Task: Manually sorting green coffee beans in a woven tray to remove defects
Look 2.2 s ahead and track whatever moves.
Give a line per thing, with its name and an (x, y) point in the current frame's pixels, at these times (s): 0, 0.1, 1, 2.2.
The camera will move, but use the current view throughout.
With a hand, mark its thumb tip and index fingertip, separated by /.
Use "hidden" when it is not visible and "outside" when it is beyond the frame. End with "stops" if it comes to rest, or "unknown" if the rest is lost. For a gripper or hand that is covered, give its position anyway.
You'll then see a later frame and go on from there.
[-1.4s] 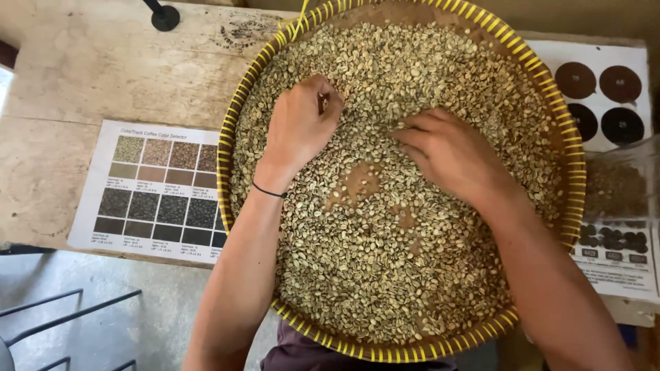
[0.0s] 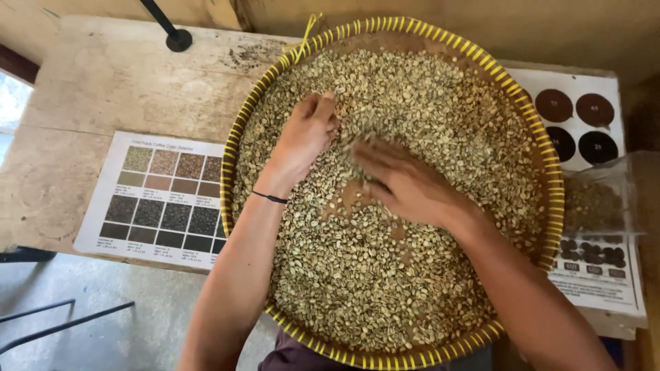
left hand: (327, 97)/(338, 115) (331, 97)/(340, 114) (354, 157)/(354, 150) (330, 106)/(342, 117)
right hand: (364, 187)/(348, 152) (368, 194)/(356, 174) (392, 164)/(383, 157) (374, 162)/(376, 157)

